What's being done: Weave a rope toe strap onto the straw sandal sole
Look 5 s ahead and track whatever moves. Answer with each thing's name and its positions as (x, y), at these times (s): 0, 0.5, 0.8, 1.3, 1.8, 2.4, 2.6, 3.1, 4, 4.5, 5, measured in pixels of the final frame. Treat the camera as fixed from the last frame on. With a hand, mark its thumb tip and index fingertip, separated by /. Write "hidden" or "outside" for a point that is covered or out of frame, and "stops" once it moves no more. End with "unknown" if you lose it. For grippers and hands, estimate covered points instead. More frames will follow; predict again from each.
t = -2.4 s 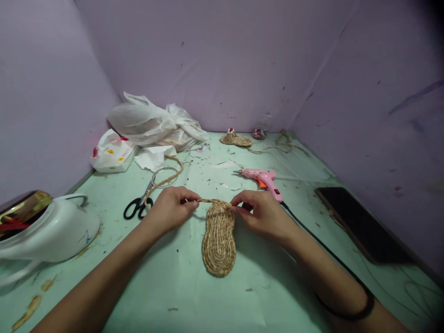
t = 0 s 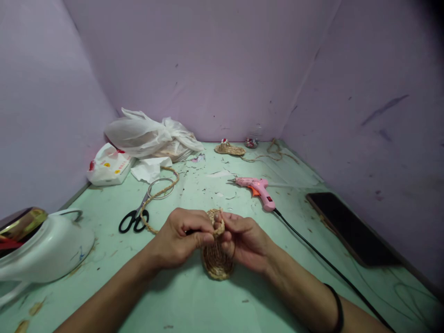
left hand: (215, 234)/(216, 246) (217, 238)/(214, 248) (217, 226)/(218, 230) (212, 218)/(202, 230) (201, 204)/(204, 218) (195, 204)/(198, 202) (187, 206)/(188, 188) (188, 208)/(197, 206) (205, 211)/(211, 210) (204, 213)/(208, 211) (203, 218)/(205, 218)
right hand: (220, 218)/(219, 220) (224, 204)/(225, 210) (222, 206)/(219, 210) (224, 206)/(227, 208) (225, 205)/(227, 205) (224, 209)/(224, 208) (226, 206)/(227, 207) (242, 213)/(243, 220) (233, 215)/(226, 219) (234, 217)/(227, 218) (231, 218)/(220, 216)

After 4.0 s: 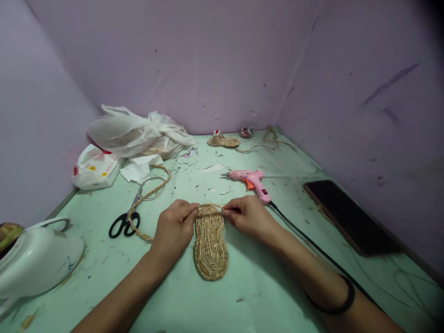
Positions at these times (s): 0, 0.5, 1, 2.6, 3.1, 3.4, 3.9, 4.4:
long braided straw rope: (132, 209) (132, 210) (133, 207) hidden hidden hidden (127, 213) (123, 216)

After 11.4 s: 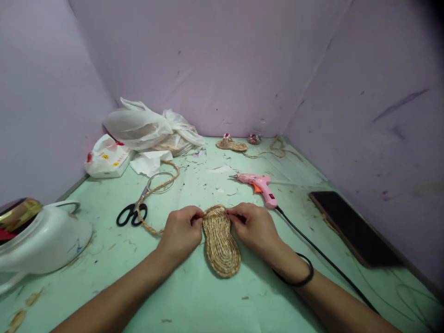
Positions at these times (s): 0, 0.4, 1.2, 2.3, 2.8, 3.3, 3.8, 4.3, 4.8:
woven straw sandal sole: (221, 243) (221, 243) (225, 230) (187, 243) stops
long braided straw rope: (138, 205) (138, 205) (128, 206) hidden hidden (136, 197) (138, 195) (134, 198) (134, 200)
straw sandal with red and white beads: (231, 144) (231, 144) (231, 144) (231, 144) (226, 143) (227, 194) (230, 208) stops
right hand: (233, 216)/(224, 212) (229, 218)/(223, 211) (239, 214)/(236, 208) (236, 145)/(234, 148) (223, 142)/(228, 146) (225, 193)/(230, 204) (226, 212)/(228, 218) (226, 216)/(228, 221) (226, 217)/(223, 220)

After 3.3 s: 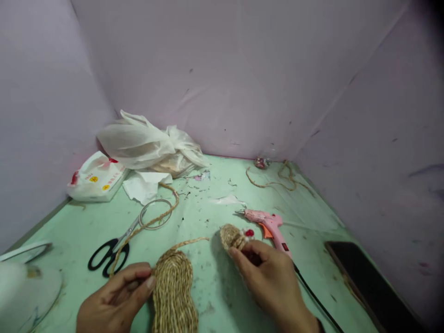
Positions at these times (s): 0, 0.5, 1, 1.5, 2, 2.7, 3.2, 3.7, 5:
woven straw sandal sole: (173, 296) (173, 296) (173, 296) (173, 296) (173, 296) (173, 296) (173, 296) (173, 296) outside
long braided straw rope: (123, 243) (127, 242) (120, 248) (121, 247) (127, 237) (119, 246) (117, 257) (114, 256) (112, 308)
straw sandal with red and white beads: (236, 243) (237, 259) (237, 259) (237, 260) (246, 247) (231, 166) stops
left hand: (156, 279)/(147, 270) (172, 271)/(168, 276) (179, 252)/(178, 255) (183, 242)/(185, 244) (176, 247)/(173, 246) (167, 266)/(164, 268) (162, 278)/(164, 277) (162, 284)/(170, 280) (185, 304)/(194, 285)
right hand: (235, 248)/(241, 263) (234, 271)/(236, 277) (234, 277)/(235, 282) (234, 277)/(228, 277) (245, 261)/(237, 257) (225, 197)/(226, 201) (213, 268)/(206, 267) (204, 269)/(197, 269) (228, 320)/(217, 323)

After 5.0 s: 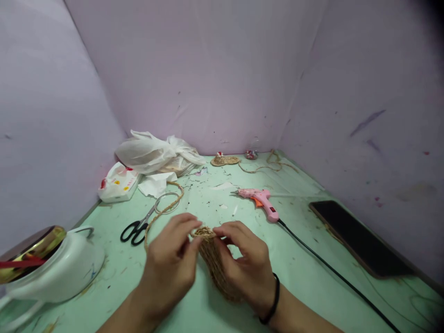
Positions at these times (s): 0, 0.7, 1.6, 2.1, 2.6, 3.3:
woven straw sandal sole: (217, 264) (219, 253) (226, 258) stops
long braided straw rope: (148, 229) (144, 233) (139, 234) (138, 237) (137, 244) (139, 244)
pink hot glue gun: (261, 199) (261, 199) (260, 198) (262, 190) (271, 209) (255, 224)
left hand: (191, 233)/(197, 223) (197, 229)/(201, 230) (208, 237)/(212, 228) (207, 237)/(213, 227) (205, 236)/(211, 222) (210, 238)/(213, 227)
right hand: (221, 240)/(212, 236) (214, 243)/(212, 240) (259, 198)/(269, 202) (254, 205)/(262, 209) (250, 236)/(251, 229) (226, 246)/(228, 239)

